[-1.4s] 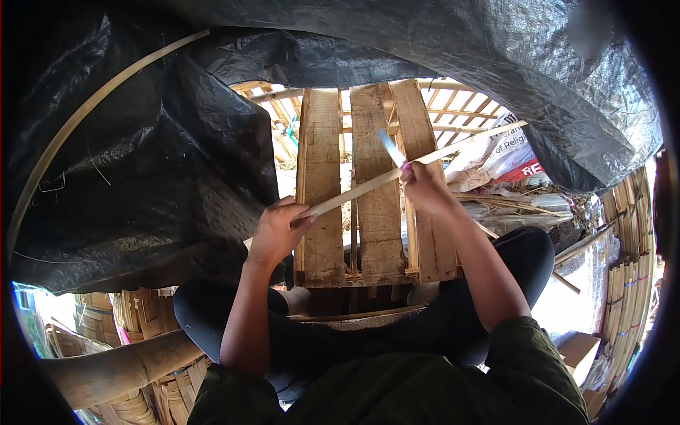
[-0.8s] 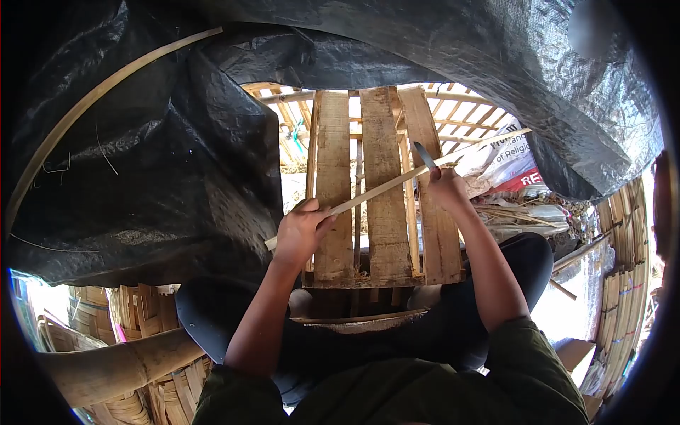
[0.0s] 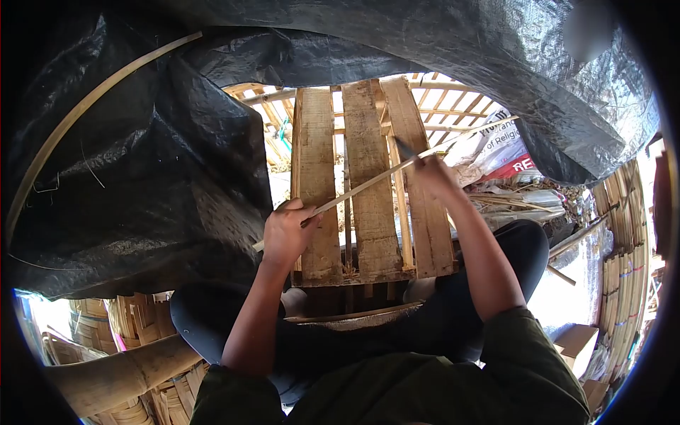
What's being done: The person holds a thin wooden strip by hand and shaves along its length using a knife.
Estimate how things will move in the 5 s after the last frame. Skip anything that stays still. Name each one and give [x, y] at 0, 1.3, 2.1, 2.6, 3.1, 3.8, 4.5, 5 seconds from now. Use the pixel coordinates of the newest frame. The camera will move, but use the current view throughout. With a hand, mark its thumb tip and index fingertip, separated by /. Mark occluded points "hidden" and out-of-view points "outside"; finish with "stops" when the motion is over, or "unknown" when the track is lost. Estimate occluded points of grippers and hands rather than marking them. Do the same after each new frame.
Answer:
knife with pink handle: [414, 159] [379, 171] [381, 170] [386, 174] [402, 162] [399, 160] [371, 176] [384, 168]
right hand: [415, 157]/[419, 173] [380, 173]/[388, 183] [382, 175]/[387, 179] [386, 174]/[393, 180] [407, 166]/[410, 180] [400, 160]/[405, 172] [381, 176]/[382, 191] [379, 184]/[384, 181]

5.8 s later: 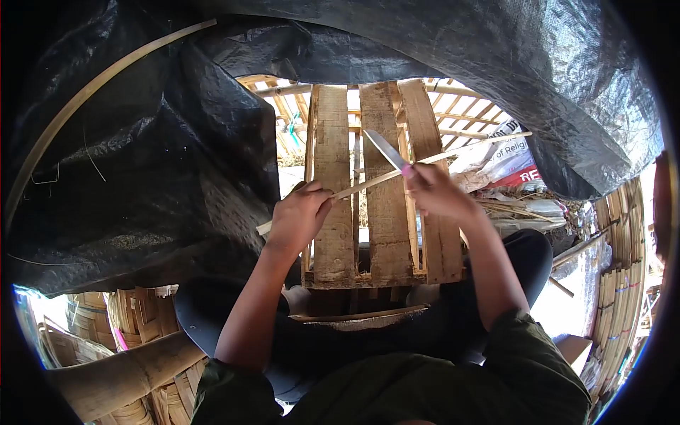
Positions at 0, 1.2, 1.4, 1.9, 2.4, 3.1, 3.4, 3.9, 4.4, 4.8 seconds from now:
thin pale wooden strip: [390, 174] [390, 174] [389, 175] [389, 175] [389, 174] [393, 177] [400, 183] stops
knife with pink handle: [402, 165] [383, 230] [397, 217] [381, 228] [395, 241] [426, 181] [421, 171] [418, 170] [417, 174] [400, 178]
left hand: [331, 202]/[328, 200] [329, 200]/[325, 198] [329, 201]/[325, 199] [329, 199]/[325, 198] [330, 201]/[326, 198] [332, 207]/[328, 206] [342, 217]/[337, 213] stops
right hand: [402, 181]/[407, 198] [385, 227]/[388, 224] [395, 217]/[399, 215] [389, 220]/[391, 214] [389, 245]/[394, 233] [431, 186]/[428, 184] [425, 172]/[432, 185] [419, 169]/[427, 183] [417, 172]/[422, 195] [404, 180]/[409, 189]

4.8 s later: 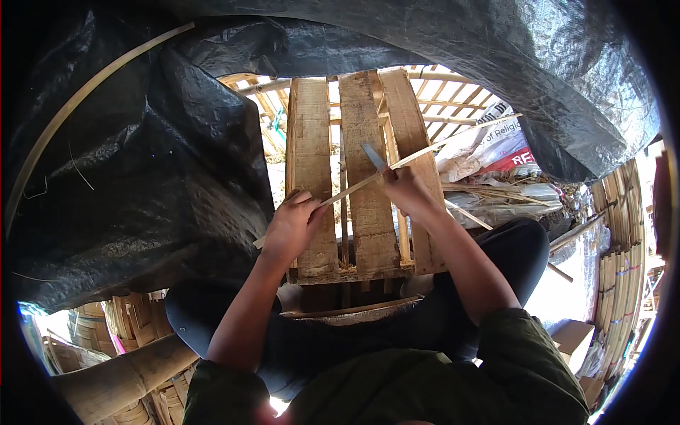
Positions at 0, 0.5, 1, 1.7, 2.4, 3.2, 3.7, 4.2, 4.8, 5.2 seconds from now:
thin pale wooden strip: [384, 172] [380, 171] [377, 172] [375, 172] [370, 174] [376, 173] [374, 171] stops
knife with pink handle: [382, 167] [404, 154] [379, 167] [385, 163] [350, 178] [377, 169] [396, 158] [392, 158] [383, 162] [381, 162]
left hand: [323, 209]/[318, 208] [323, 207]/[319, 204] [321, 205]/[317, 203] [320, 204]/[316, 202] [316, 205]/[311, 204] [313, 205]/[309, 206] [312, 204]/[311, 199] [311, 204]/[308, 205] [312, 203]/[306, 204] [299, 204]/[297, 195]
right hand: [386, 169]/[393, 178] [394, 155]/[399, 169] [381, 165]/[389, 181] [378, 165]/[384, 177] [355, 174]/[364, 189] [385, 173]/[386, 169] [389, 158]/[393, 172] [385, 165]/[388, 178] stops

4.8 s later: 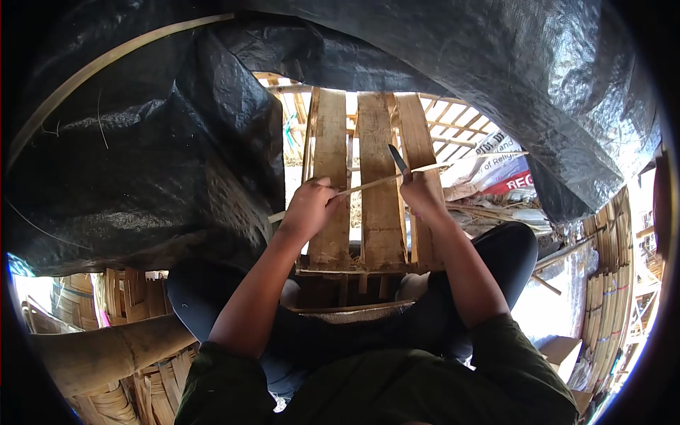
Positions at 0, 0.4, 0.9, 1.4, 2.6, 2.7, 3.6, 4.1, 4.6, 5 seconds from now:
knife with pink handle: [405, 170] [403, 170] [412, 171] [388, 178] [394, 168] [383, 172] [376, 174] [374, 176] [362, 179] [374, 178]
right hand: [405, 167]/[407, 182] [405, 170]/[408, 185] [415, 172]/[418, 183] [396, 178]/[402, 193] [383, 179]/[384, 188] [381, 179]/[383, 190] [378, 177]/[380, 184] [377, 179]/[379, 194] [371, 182]/[370, 191] [374, 178]/[375, 189]

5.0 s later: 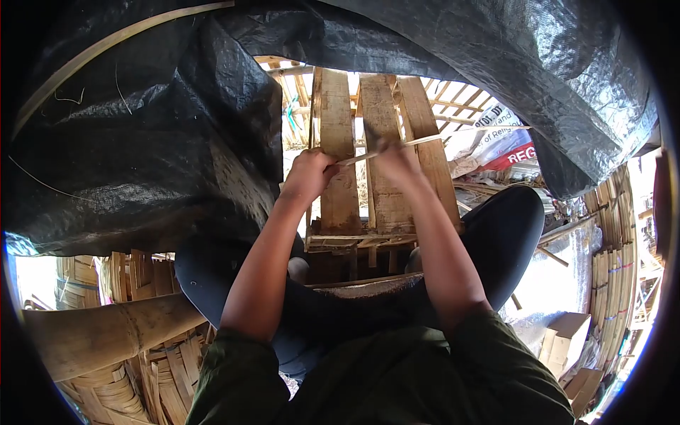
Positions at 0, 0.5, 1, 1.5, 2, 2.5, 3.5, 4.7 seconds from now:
knife with pink handle: [380, 145] [409, 139] [390, 143] [424, 135] [410, 141] [430, 139] [399, 155] [427, 141]
right hand: [381, 145]/[381, 156] [401, 138]/[400, 151] [394, 144]/[398, 156] [417, 131]/[419, 148] [412, 138]/[416, 152] [421, 137]/[422, 150] [417, 152]/[415, 158] [429, 140]/[435, 153]

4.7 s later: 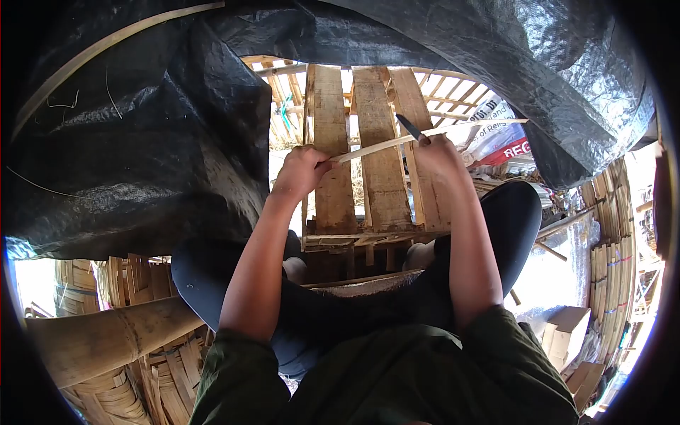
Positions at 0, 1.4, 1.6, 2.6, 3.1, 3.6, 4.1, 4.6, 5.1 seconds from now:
knife with pink handle: [419, 136] [423, 137] [418, 137] [405, 139] [415, 135] [391, 141] [409, 139] [403, 142] [368, 151]
right hand: [420, 135]/[427, 149] [424, 136]/[429, 156] [416, 138]/[421, 159] [409, 136]/[409, 155] [412, 133]/[413, 152] [396, 142]/[398, 158] [407, 141]/[409, 157] [398, 143]/[399, 158] [378, 149]/[382, 169]

